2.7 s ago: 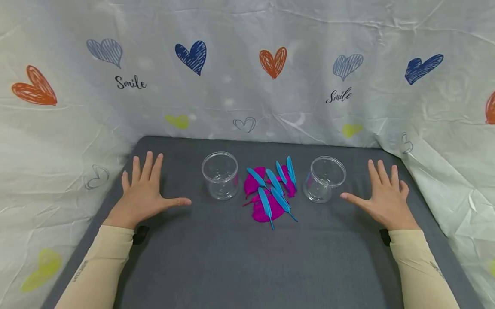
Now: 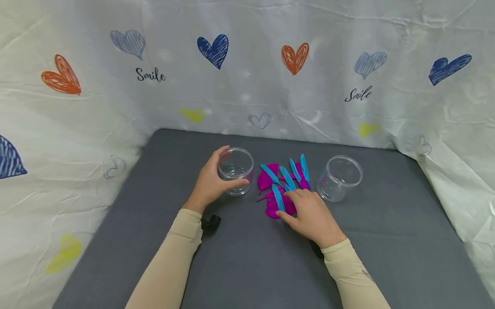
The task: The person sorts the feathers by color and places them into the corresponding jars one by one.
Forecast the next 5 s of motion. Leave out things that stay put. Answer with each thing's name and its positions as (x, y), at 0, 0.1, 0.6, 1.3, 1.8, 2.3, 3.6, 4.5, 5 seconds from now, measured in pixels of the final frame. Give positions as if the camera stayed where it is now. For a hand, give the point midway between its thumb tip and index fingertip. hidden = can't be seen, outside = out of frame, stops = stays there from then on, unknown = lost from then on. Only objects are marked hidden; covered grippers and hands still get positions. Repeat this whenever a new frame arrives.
blue feather: (278, 199) (278, 199) (279, 200) (275, 202) (280, 188) (270, 167) (232, 167) (237, 174) (237, 174)
right hand: (267, 204) (267, 209) (268, 217) (274, 218) (282, 204) (277, 176) (226, 164) (248, 164) (265, 179)

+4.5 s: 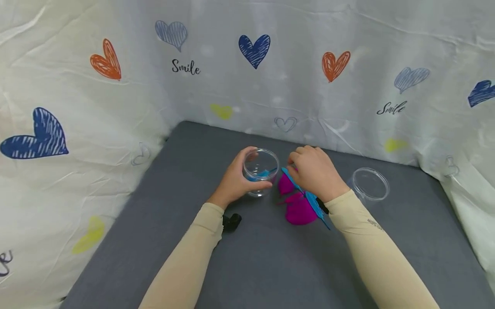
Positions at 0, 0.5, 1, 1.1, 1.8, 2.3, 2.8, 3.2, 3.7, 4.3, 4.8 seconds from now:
blue feather: (290, 177) (290, 177) (290, 177) (290, 177) (292, 175) (293, 167) (293, 160) (280, 157) (271, 162) (267, 163) (261, 165)
right hand: (275, 166) (289, 183) (289, 192) (289, 191) (289, 190) (287, 182) (291, 176) (287, 169) (284, 167) (272, 163) (262, 163)

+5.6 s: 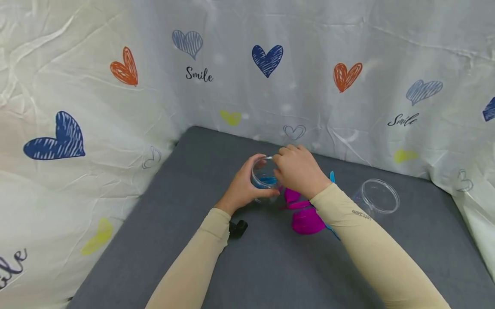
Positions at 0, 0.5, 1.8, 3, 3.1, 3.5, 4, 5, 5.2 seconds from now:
blue feather: (325, 215) (325, 215) (325, 215) (326, 214) (326, 214) (327, 215) (324, 214) (303, 180) (297, 174)
right hand: (263, 167) (288, 174) (323, 227) (322, 230) (323, 230) (325, 230) (325, 229) (315, 194) (307, 184)

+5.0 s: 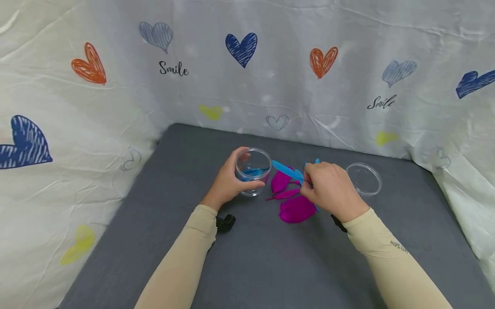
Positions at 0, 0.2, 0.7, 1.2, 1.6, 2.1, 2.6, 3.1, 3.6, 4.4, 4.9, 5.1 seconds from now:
blue feather: (287, 171) (280, 165) (262, 163) (253, 166) (251, 170) stops
right hand: (298, 184) (289, 175) (269, 164) (254, 162) (245, 164) (251, 160) (275, 169) (289, 190) (300, 203) (304, 205) stops

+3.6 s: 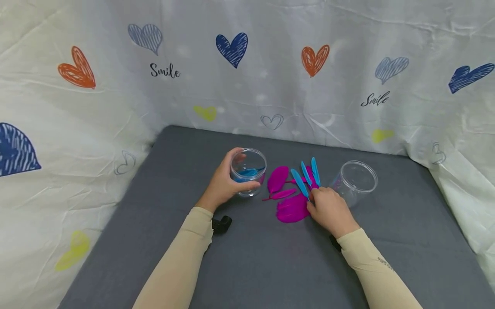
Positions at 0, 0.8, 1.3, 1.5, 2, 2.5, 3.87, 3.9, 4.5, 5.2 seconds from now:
blue feather: (300, 183) (299, 184) (299, 186) (299, 187) (297, 188) (292, 176) (250, 163) (249, 163) (244, 163) (242, 167)
right hand: (296, 202) (300, 204) (302, 205) (302, 204) (301, 204) (299, 195) (265, 164) (264, 163) (246, 159) (238, 159)

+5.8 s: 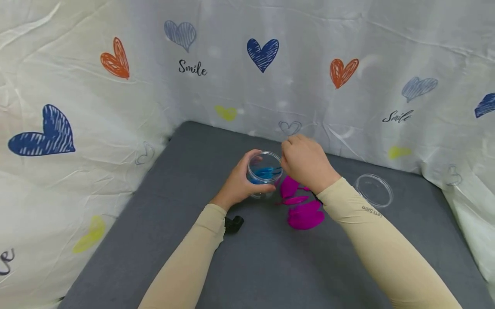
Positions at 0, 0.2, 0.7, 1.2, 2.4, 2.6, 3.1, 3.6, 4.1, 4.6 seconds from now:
blue feather: (322, 180) (322, 180) (322, 180) (322, 180) (320, 183) (321, 183) (317, 183) (316, 177) (311, 170) (290, 166)
right hand: (272, 157) (286, 160) (308, 180) (311, 194) (310, 200) (310, 199) (309, 198) (312, 193) (310, 184) (298, 173)

